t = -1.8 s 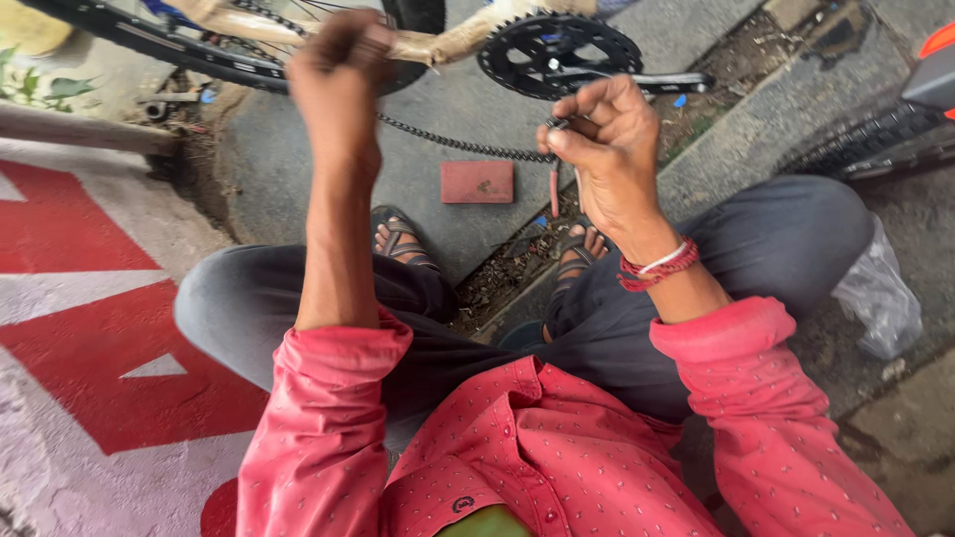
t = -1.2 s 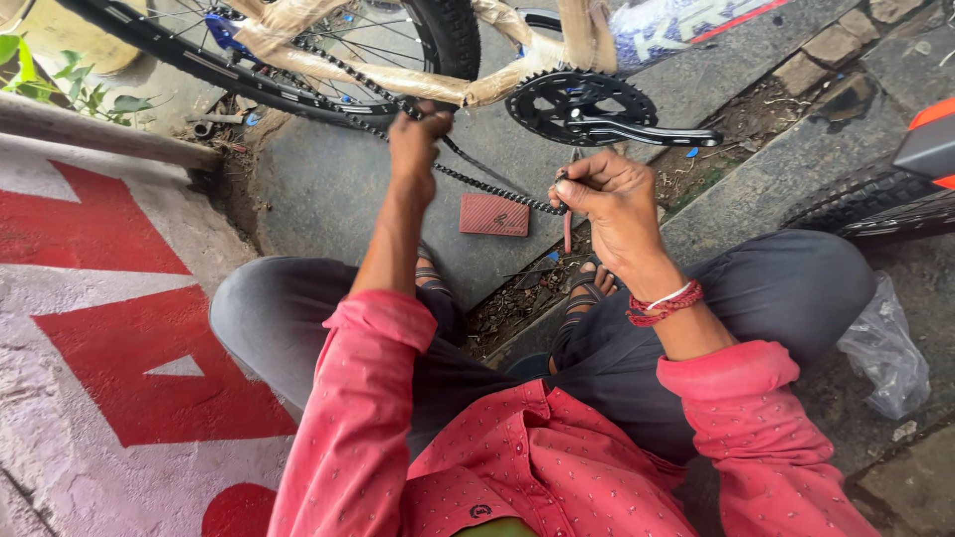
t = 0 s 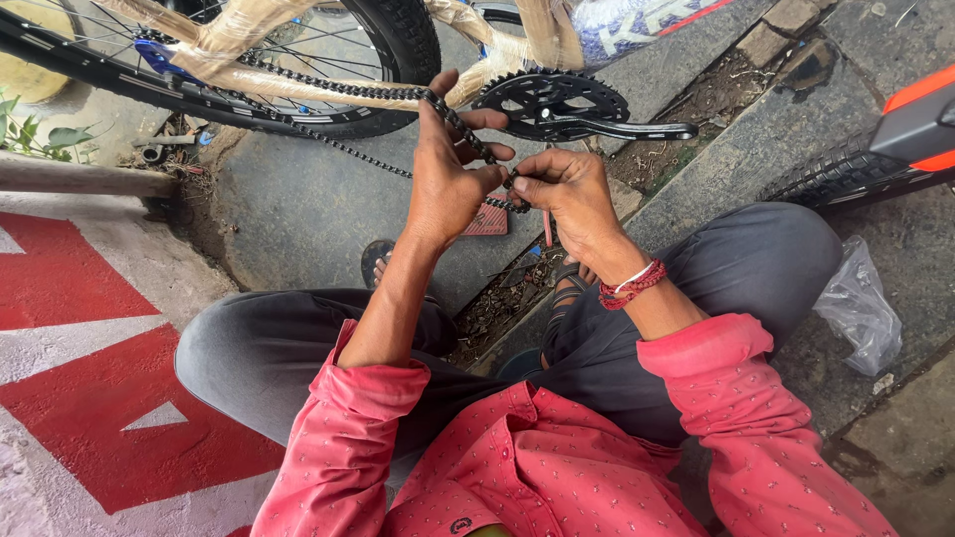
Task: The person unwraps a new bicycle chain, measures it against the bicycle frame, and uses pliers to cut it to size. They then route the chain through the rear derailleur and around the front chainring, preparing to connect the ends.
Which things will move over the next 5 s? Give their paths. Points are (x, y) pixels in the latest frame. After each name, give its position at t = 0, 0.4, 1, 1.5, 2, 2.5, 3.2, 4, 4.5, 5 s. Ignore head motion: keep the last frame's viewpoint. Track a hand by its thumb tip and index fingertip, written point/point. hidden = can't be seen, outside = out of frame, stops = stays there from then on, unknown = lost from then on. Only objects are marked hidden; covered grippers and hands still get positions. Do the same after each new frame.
black bicycle chain: (418, 95) (414, 93) (415, 93) (411, 91) (435, 134) (440, 130) (447, 135) (408, 113) (387, 145) (399, 138)
left hand: (500, 170)/(452, 72) (494, 169)/(445, 69) (495, 169)/(448, 72) (498, 159)/(446, 73) (515, 145)/(524, 171) (522, 164)/(528, 144) (529, 171)/(532, 175) (490, 152)/(483, 167) (498, 158)/(498, 167) (501, 166)/(503, 156)
right hand: (519, 182)/(517, 173) (518, 184)/(516, 173) (521, 185)/(519, 176) (519, 188)/(519, 176) (536, 176)/(531, 161) (540, 176)/(539, 160) (545, 173)/(552, 158) (483, 230)/(475, 222) (478, 222)/(476, 205) (485, 222)/(484, 208)

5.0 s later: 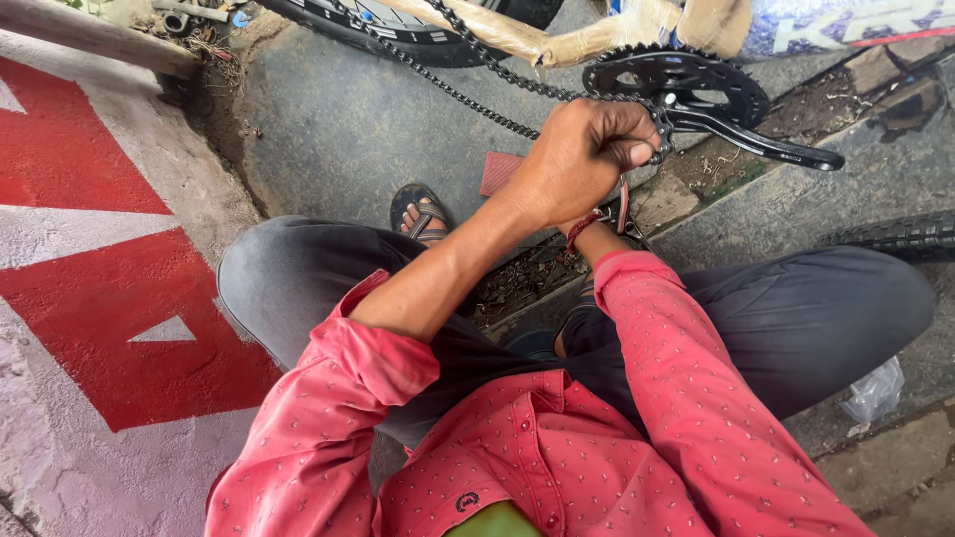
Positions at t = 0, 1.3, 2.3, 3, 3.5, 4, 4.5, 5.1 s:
black bicycle chain: (534, 87) (541, 88) (553, 94) (555, 94) (543, 94) (545, 61) (552, 60) (558, 82)
small silver chain link plate: hidden (677, 274) (671, 187) (677, 171) hidden hidden hidden hidden
left hand: (643, 152)/(648, 142) (654, 149)/(654, 149) (654, 171)/(656, 167) (658, 181)/(665, 182) (657, 172)/(656, 175) (663, 124)/(672, 124) (671, 139)/(669, 140) (648, 179)/(663, 175)
right hand: (533, 187)/(536, 172) (679, 272)/(663, 293) (680, 193)/(684, 187) (673, 183)/(694, 169) (705, 177)/(709, 165) (549, 196)/(549, 181) (537, 198)/(540, 173) (574, 265)/(564, 258)

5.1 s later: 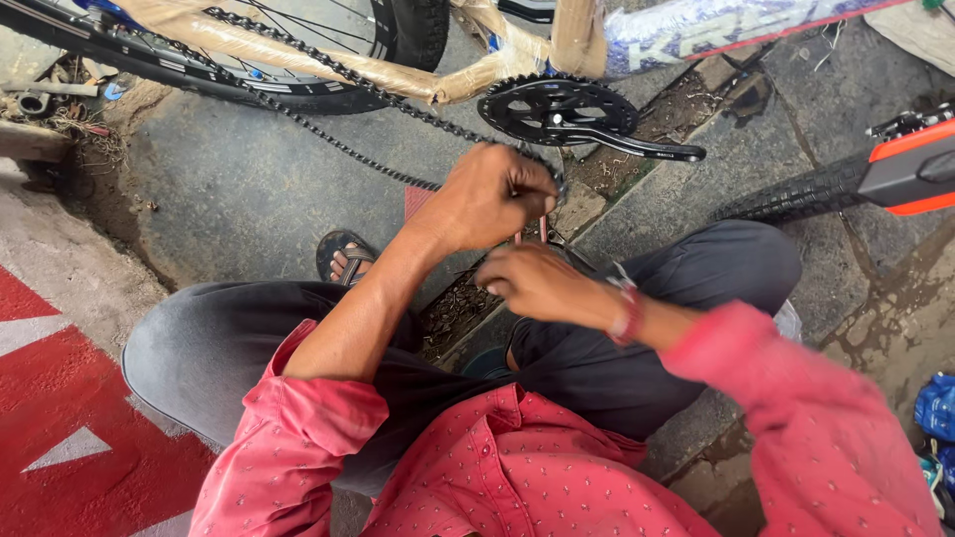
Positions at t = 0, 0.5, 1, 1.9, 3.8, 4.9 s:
black bicycle chain: (440, 124) (448, 131) (445, 130) (441, 134) (408, 180) (454, 128)
left hand: (540, 200)/(553, 195) (538, 217)/(548, 210) (527, 214)/(546, 214) (526, 219)/(543, 218) (519, 192)/(531, 194) (532, 179)/(543, 179)
right hand: (496, 286)/(486, 281) (573, 227)/(580, 214) (554, 222)/(561, 214) (550, 222)/(557, 219) (516, 250)/(514, 243) (493, 194)/(515, 195)

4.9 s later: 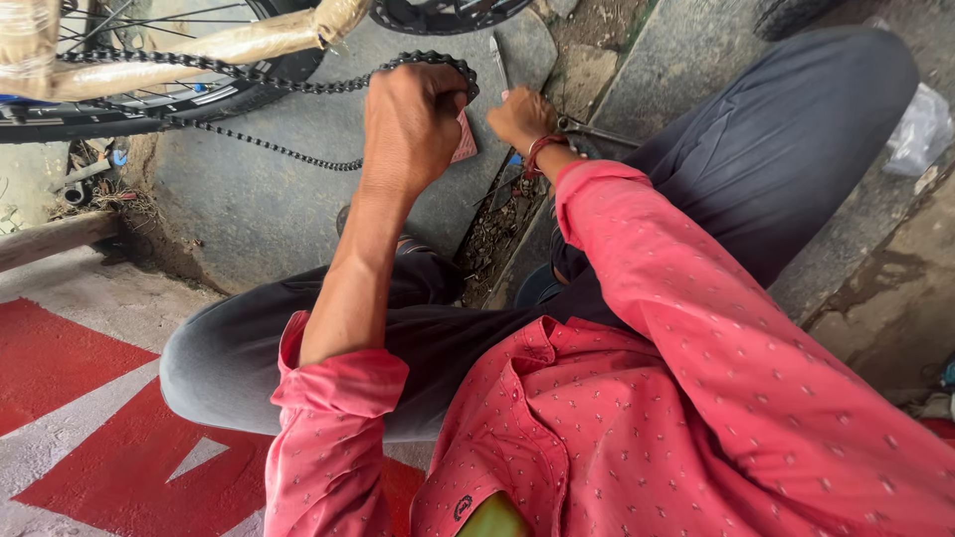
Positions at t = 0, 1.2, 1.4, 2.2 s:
black bicycle chain: (336, 87) (346, 80) (347, 78) (357, 73)
left hand: (454, 93)/(467, 84) (455, 120)/(457, 100) stops
right hand: (495, 110)/(520, 98) (516, 270)/(486, 194) (518, 265)/(488, 191) (519, 254)/(499, 187)

